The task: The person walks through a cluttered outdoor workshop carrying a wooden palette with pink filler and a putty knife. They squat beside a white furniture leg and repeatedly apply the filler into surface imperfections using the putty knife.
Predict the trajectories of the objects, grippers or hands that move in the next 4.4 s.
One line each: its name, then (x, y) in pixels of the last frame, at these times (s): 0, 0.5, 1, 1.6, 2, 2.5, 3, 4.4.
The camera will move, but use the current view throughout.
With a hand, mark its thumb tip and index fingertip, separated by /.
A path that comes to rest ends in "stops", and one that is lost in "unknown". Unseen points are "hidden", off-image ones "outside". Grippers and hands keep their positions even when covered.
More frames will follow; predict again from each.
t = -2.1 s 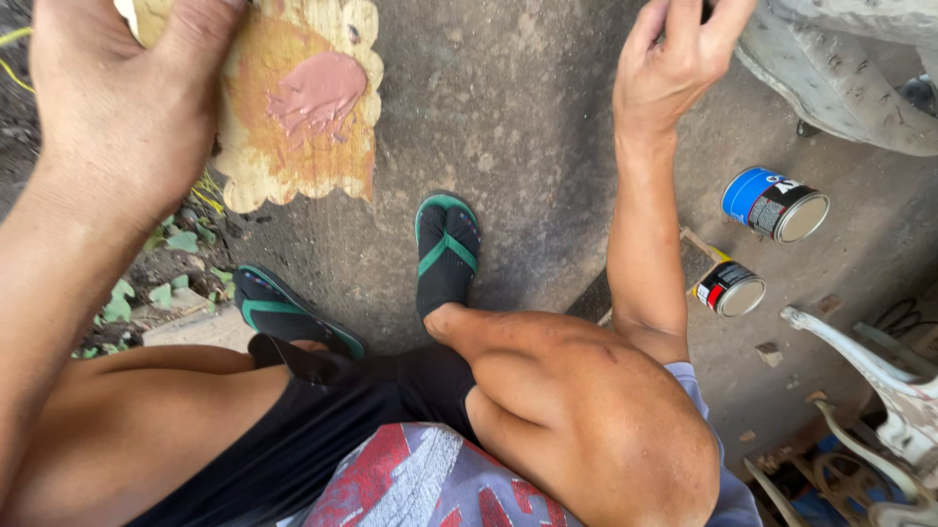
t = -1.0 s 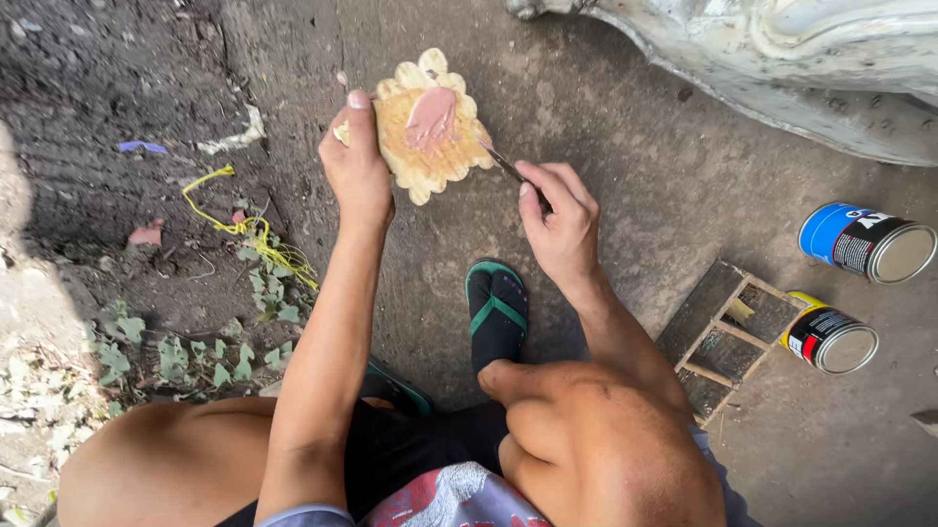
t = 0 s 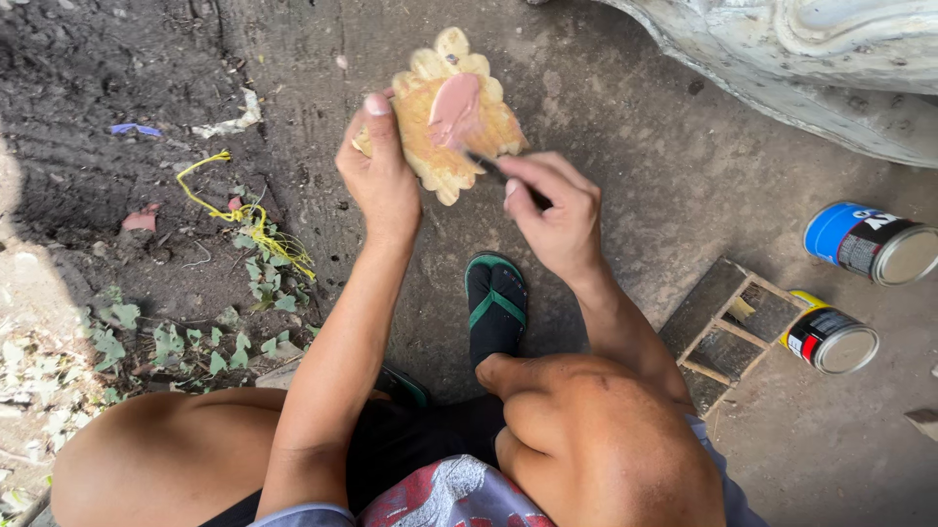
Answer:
black-handled putty knife: (498, 173) (600, 45) (591, 29) (576, 38) (592, 55) (581, 41) (593, 43) (577, 46)
left hand: (372, 105)/(399, 96) (356, 109)/(394, 98) stops
right hand: (525, 174)/(520, 152) (601, 80)/(611, 49) (575, 67)/(588, 38) (565, 73)/(582, 42) (580, 93)/(596, 58) (567, 82)/(583, 48) (580, 78)/(594, 45) (571, 74)/(585, 46)

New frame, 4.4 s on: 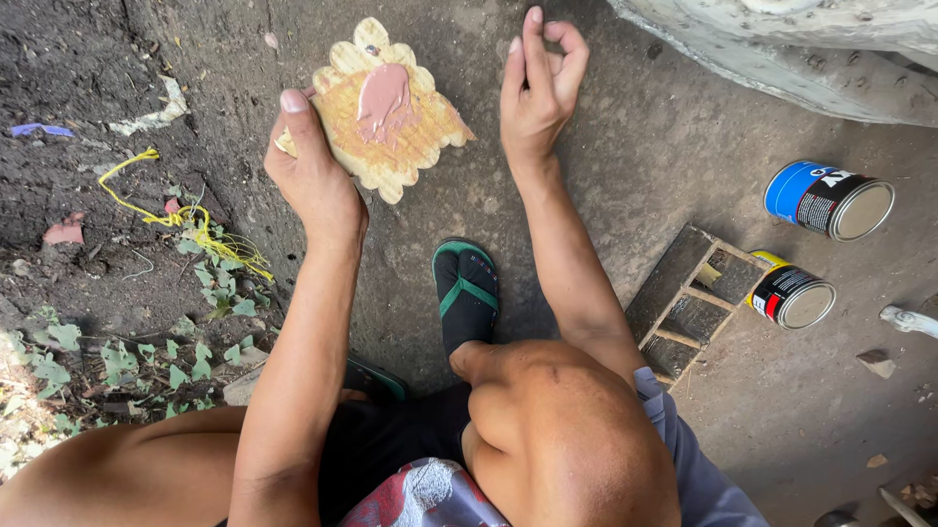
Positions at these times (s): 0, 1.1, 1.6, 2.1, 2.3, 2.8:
scalloped wooden palette with pink filler: (380, 111) (381, 108) (380, 111) (366, 106) (354, 109) (358, 101)
black-handled putty knife: (529, 9) (534, 29) (517, 32) (512, 34) (514, 58) (441, 129)
left hand: (286, 99)/(333, 85) (290, 98)/(335, 88) (291, 99)/(335, 88) (271, 99)/(319, 86) (261, 98)/(311, 95) (275, 85)/(315, 76)
right hand: (526, 41)/(537, 9) (524, 65)/(542, 22) (499, 56)/(531, 12) (497, 56)/(521, 15) (509, 91)/(520, 54) (463, 155)/(450, 127)

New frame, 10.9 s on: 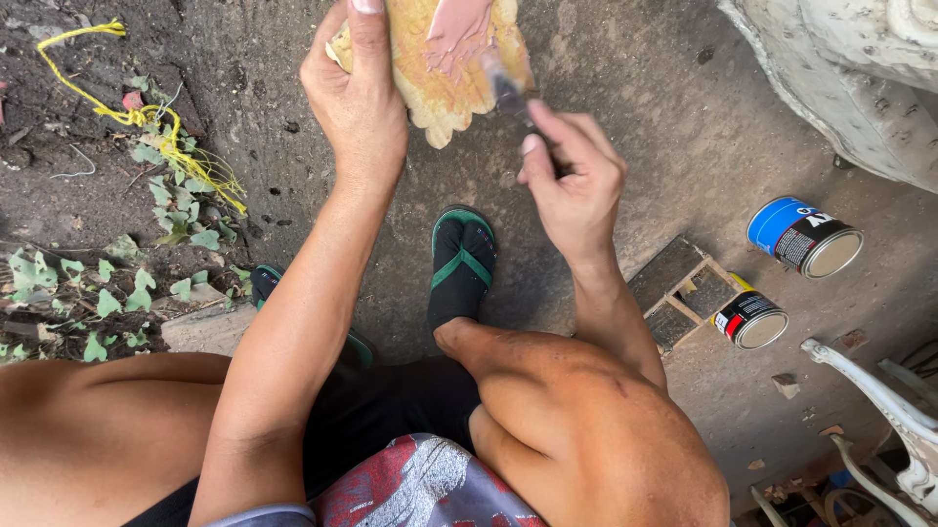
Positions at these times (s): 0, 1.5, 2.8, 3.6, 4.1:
scalloped wooden palette with pink filler: (440, 51) (425, 53) (420, 59) (416, 66) (432, 78)
black-handled putty knife: (517, 105) (640, 49) (623, 57) (706, 43) hidden
left hand: (359, 8)/(389, 3) (348, 13)/(379, 24) (346, 20)/(365, 41) (342, 21)/(355, 53) (357, 26)/(363, 64)
right hand: (545, 134)/(547, 102) (642, 41)/(661, 7) (627, 25)/(637, 0) (663, 39)/(676, 2) (691, 34)/(691, 14)

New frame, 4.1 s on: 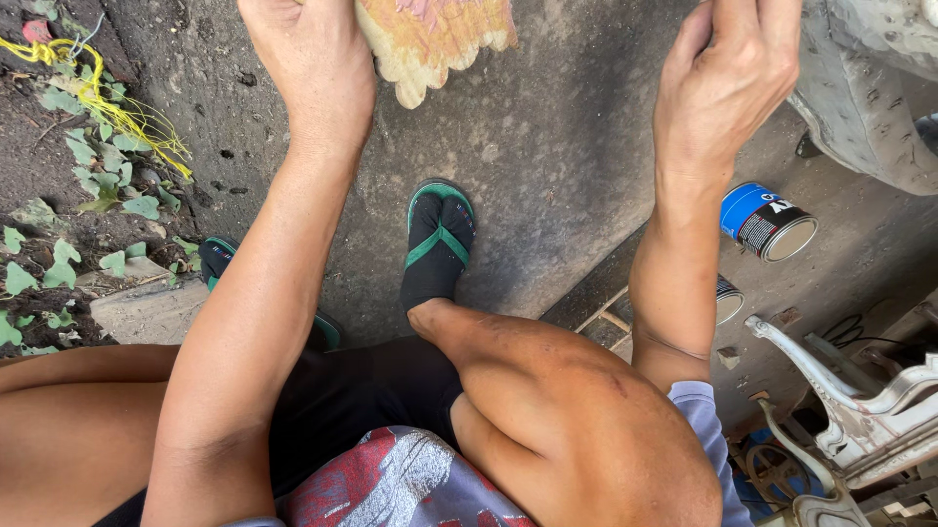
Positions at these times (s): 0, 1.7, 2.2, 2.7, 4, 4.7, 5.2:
scalloped wooden palette with pink filler: (422, 29) hidden (422, 39) (419, 36) (414, 5) stops
black-handled putty knife: hidden (668, 45) hidden hidden (602, 15) (607, 16) (633, 38)
right hand: (714, 3)/outside (665, 9)/outside (687, 11)/outside (677, 14)/outside outside outside (625, 2)/outside

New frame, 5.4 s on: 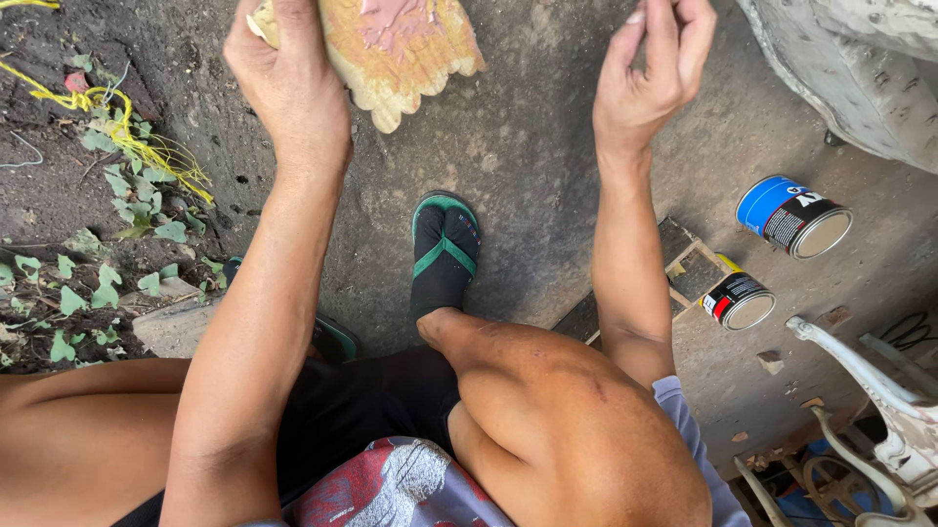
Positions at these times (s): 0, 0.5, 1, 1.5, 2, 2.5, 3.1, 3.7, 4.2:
scalloped wooden palette with pink filler: (381, 37) (392, 37) (400, 38) (400, 43) (394, 42) (389, 42) (390, 51) stops
black-handled putty knife: (645, 29) (489, 79) (464, 83) (652, 8) (665, 18) (633, 25) (659, 24) (630, 42) (580, 23)
left hand: outside/(317, 11) outside/(337, 4) outside outside outside/(341, 10) outside/(327, 20) outside/(334, 32) outside/(316, 37) outside/(327, 25)
right hand: (636, 18)/outside (512, 106)/(502, 73) (484, 111)/(469, 80) outside outside (635, 1)/outside outside (627, 9)/outside outside

